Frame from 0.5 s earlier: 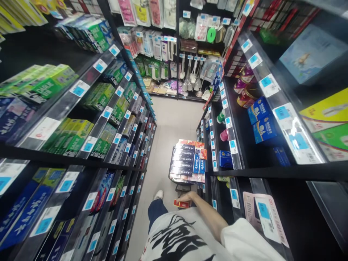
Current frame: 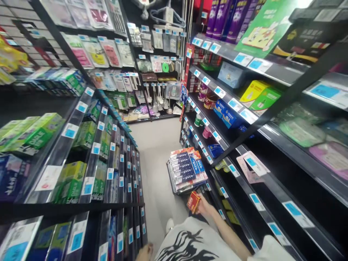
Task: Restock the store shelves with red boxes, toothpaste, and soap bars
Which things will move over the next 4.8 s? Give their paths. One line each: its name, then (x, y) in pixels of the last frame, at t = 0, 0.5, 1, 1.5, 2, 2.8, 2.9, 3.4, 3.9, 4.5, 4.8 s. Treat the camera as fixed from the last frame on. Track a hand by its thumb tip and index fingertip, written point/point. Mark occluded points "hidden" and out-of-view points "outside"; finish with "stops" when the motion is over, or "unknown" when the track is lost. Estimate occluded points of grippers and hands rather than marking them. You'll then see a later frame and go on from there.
red soap box: (194, 202) (180, 229) (226, 252) outside outside outside outside outside outside outside outside
right hand: (195, 194)/(191, 207) (188, 216)/(175, 225) (234, 248)/(217, 235) outside outside outside outside outside outside outside outside

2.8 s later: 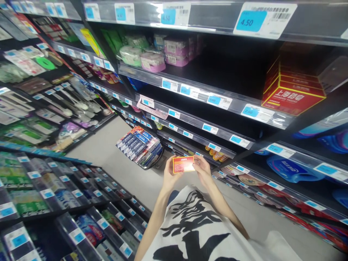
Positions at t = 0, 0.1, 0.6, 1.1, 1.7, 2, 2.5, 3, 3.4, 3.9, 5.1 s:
red soap box: (184, 165) (185, 164) (185, 162) (192, 167) (200, 165) (199, 164) (198, 167) (196, 170) (197, 173) (195, 168) (195, 135)
left hand: (184, 172)/(175, 156) (184, 172)/(177, 156) (189, 170)/(179, 156) (196, 171)/(193, 159) (196, 170)/(193, 158) (195, 171)/(190, 158) (189, 166)/(190, 162) (190, 174)/(190, 167) (188, 176)/(191, 175) (192, 174)/(188, 161) (189, 138)/(185, 130)
right hand: (193, 164)/(194, 156) (193, 164)/(195, 157) (194, 161)/(193, 156) (200, 162)/(191, 161) (209, 159)/(192, 158) (207, 159)/(190, 158) (203, 159)/(189, 159) (205, 162)/(188, 159) (207, 167)/(188, 159) (202, 161)/(190, 162) (206, 165)/(198, 163)

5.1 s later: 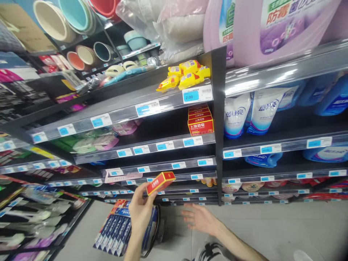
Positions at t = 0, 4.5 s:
right hand: (192, 204)/(185, 206) (131, 255)/(132, 257)

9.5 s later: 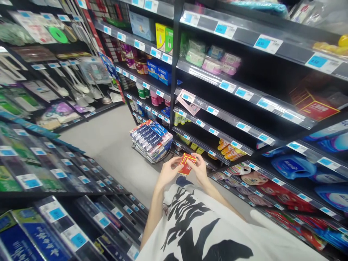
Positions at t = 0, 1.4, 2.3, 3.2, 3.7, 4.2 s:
red soap box: (187, 164) (177, 160) (194, 158) (182, 164) stops
left hand: (183, 165)/(183, 158) (180, 166)/(174, 155) (188, 171)/(186, 164) (187, 172)/(179, 155) (184, 169)/(177, 153) (182, 169)/(175, 153)
right hand: (187, 161)/(192, 155) (178, 161)/(179, 153) unknown

